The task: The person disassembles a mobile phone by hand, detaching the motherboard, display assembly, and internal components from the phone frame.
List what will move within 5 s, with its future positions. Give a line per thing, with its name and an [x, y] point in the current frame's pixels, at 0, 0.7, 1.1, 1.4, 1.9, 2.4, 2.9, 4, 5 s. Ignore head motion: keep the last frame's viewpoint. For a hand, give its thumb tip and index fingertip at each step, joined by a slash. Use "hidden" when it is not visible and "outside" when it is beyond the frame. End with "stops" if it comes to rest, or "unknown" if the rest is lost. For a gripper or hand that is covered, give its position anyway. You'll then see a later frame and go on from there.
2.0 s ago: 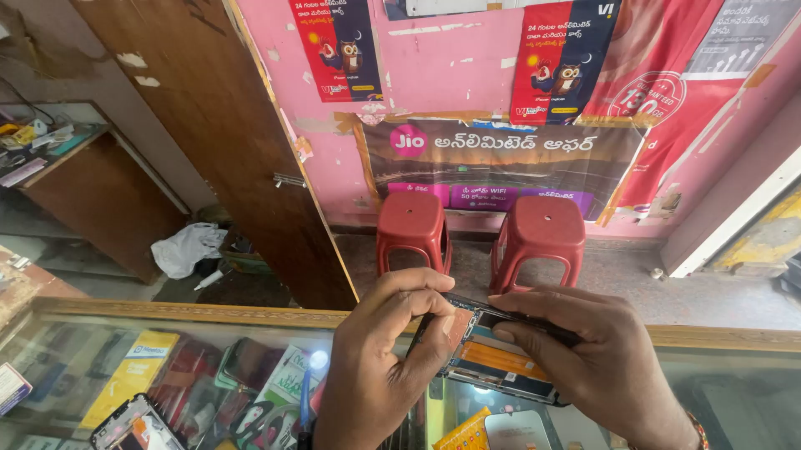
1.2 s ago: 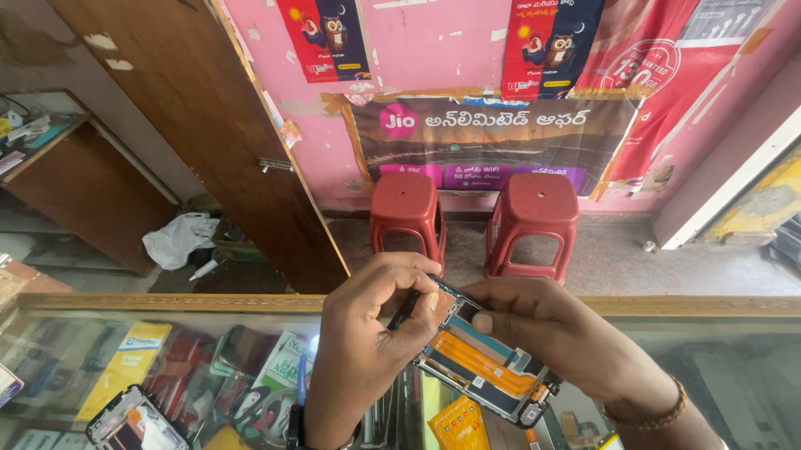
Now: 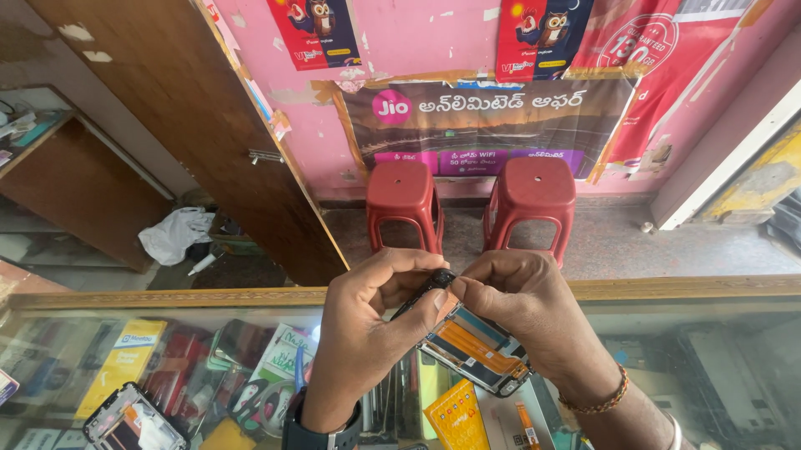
opened phone frame with orange flex cable: [463, 339] [452, 331] [455, 340] [454, 343] [455, 349] [451, 352] [452, 353] [452, 339] [451, 342]
left hand: [444, 298]/[441, 265] [431, 300]/[430, 271] [433, 288]/[434, 278] [436, 293]/[433, 283] [446, 309]/[445, 297] [432, 299]/[427, 276] [428, 299]/[429, 277] [432, 294]/[431, 269] [434, 288]/[435, 265]
right hand: [461, 286]/[453, 293] [448, 294]/[449, 291] [448, 285]/[439, 292] [449, 281]/[434, 286] [455, 296]/[454, 301] [450, 297]/[450, 305] [453, 295]/[450, 302] [454, 289]/[449, 297] [459, 286]/[450, 293]

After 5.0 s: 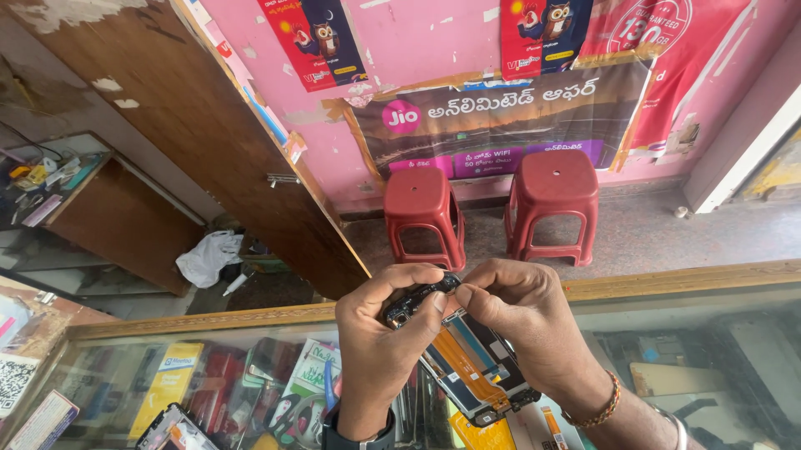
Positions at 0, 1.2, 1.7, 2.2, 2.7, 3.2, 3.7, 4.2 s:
opened phone frame with orange flex cable: [459, 352] [452, 351] [452, 353] [447, 354] [443, 357] stops
left hand: [439, 300]/[438, 277] [436, 303]/[433, 284] [431, 308]/[428, 292] [425, 305]/[427, 295] [426, 309]/[425, 297] [423, 311]/[426, 299] [422, 319]/[421, 304] [420, 320]/[419, 305]
right hand: [464, 295]/[456, 303] [458, 306]/[451, 309] [452, 312]/[452, 315] [451, 315]/[450, 318] [450, 316]/[449, 319] [445, 319]/[443, 321] [443, 326]/[445, 326] [440, 326]/[441, 325]

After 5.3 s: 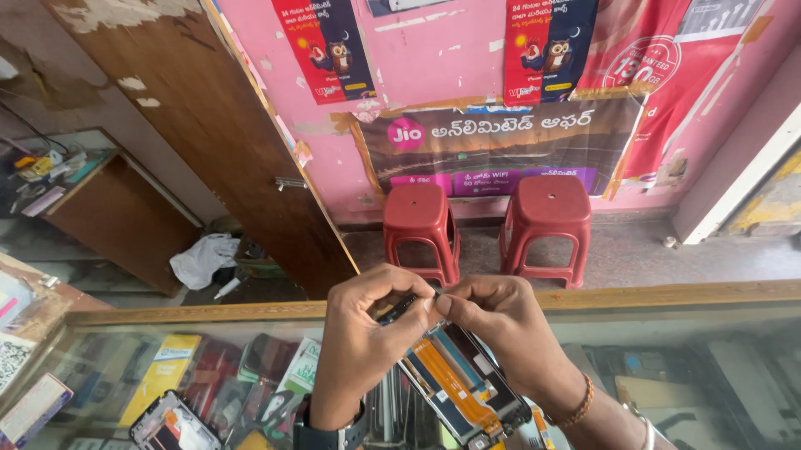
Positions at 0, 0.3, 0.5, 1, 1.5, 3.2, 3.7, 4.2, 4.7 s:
opened phone frame with orange flex cable: [451, 371] [450, 363] [447, 367] [456, 363] [456, 361] [468, 337] [467, 325] [468, 326] [470, 335]
left hand: [426, 304]/[426, 296] [422, 297]/[424, 286] [422, 305]/[424, 296] [436, 306]/[426, 277] outside/[426, 384] unknown
right hand: [442, 304]/[433, 312] [441, 294]/[433, 305] [441, 301]/[433, 314] [450, 299]/[440, 308] [467, 301]/[469, 318] [473, 281]/[468, 291] [479, 267]/[470, 277] [475, 276]/[466, 283] [470, 285]/[460, 295]

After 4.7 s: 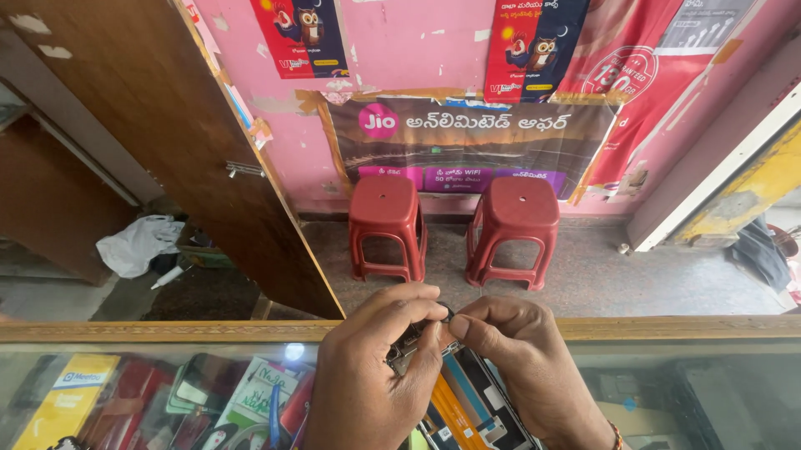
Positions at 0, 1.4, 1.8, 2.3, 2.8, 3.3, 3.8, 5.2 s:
opened phone frame with orange flex cable: [461, 397] [453, 392] [449, 386] [449, 383] [446, 386] [433, 383] [430, 374] [410, 388]
left hand: [441, 330]/[438, 312] [440, 321]/[436, 304] [436, 316]/[428, 303] [436, 319]/[432, 306] [434, 322]/[431, 298] [421, 320]/[424, 302] [418, 329]/[421, 311] [395, 344]/[399, 329]
right hand: [459, 326]/[445, 336] [455, 314]/[444, 330] [449, 312]/[434, 330] [453, 317]/[436, 320] [451, 319]/[445, 321] [436, 326]/[425, 337] [430, 331]/[420, 332] [410, 349]/[401, 345]

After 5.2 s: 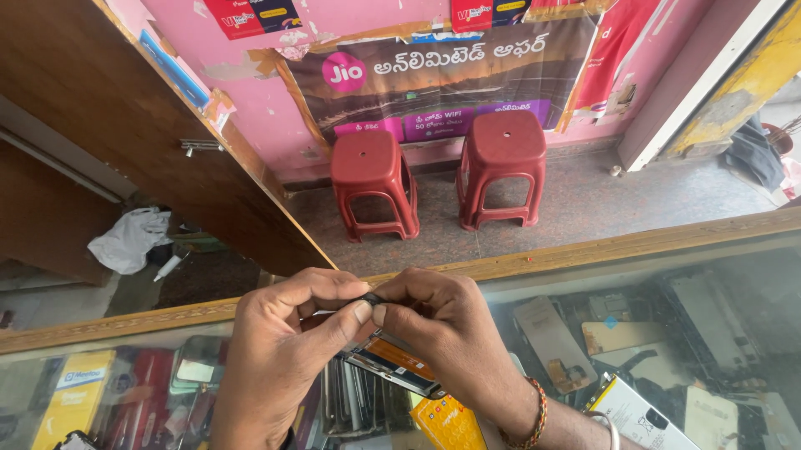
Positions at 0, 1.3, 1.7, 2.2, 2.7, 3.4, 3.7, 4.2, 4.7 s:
opened phone frame with orange flex cable: [382, 352] [390, 382] [394, 349] [390, 343] [396, 358] [388, 380] [388, 390] [386, 386] [374, 393]
left hand: [362, 310]/[364, 295] [370, 330]/[370, 307] [372, 288]/[379, 275] [369, 284]/[374, 275] [379, 304]/[367, 289] [359, 329]/[345, 310] [355, 318]/[337, 306] [352, 330]/[341, 318] [358, 344]/[345, 326]
right hand: [377, 313]/[370, 310] [388, 328]/[375, 331] [383, 290]/[375, 297] [386, 290]/[373, 291] [390, 296]/[376, 297] [371, 318]/[364, 319] [367, 321]/[358, 317] [360, 327]/[356, 328] [367, 337]/[363, 334]

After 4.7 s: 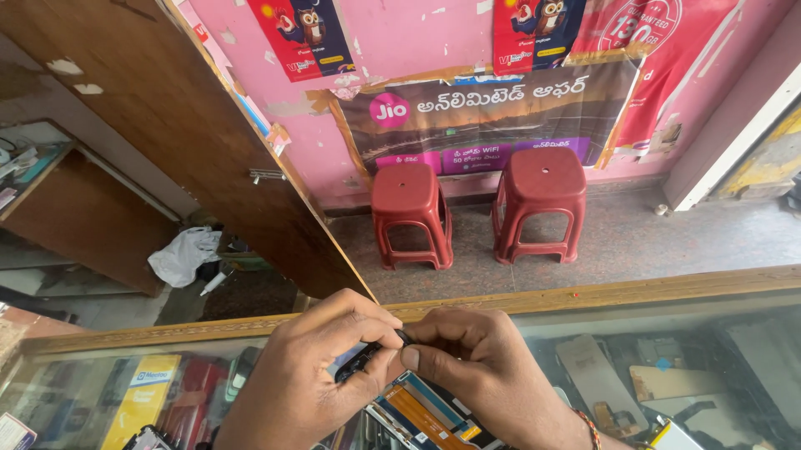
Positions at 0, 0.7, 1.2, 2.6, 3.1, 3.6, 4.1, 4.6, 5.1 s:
opened phone frame with orange flex cable: [414, 411] [405, 436] [463, 443] [470, 351] [470, 348] [475, 365] [491, 395] [490, 400] [487, 401]
left hand: [401, 363]/[391, 344] [378, 375]/[377, 350] [419, 368]/[421, 335] [460, 308]/[462, 279] [459, 307]/[459, 279] [455, 308]/[453, 285] [450, 313]/[462, 302] stops
right hand: [407, 358]/[403, 355] [396, 377]/[383, 374] [453, 377]/[448, 343] [479, 312]/[476, 295] [476, 308]/[475, 291] [476, 311]/[471, 296] [473, 302]/[468, 304] [473, 305]/[472, 311] [472, 307]/[473, 311]

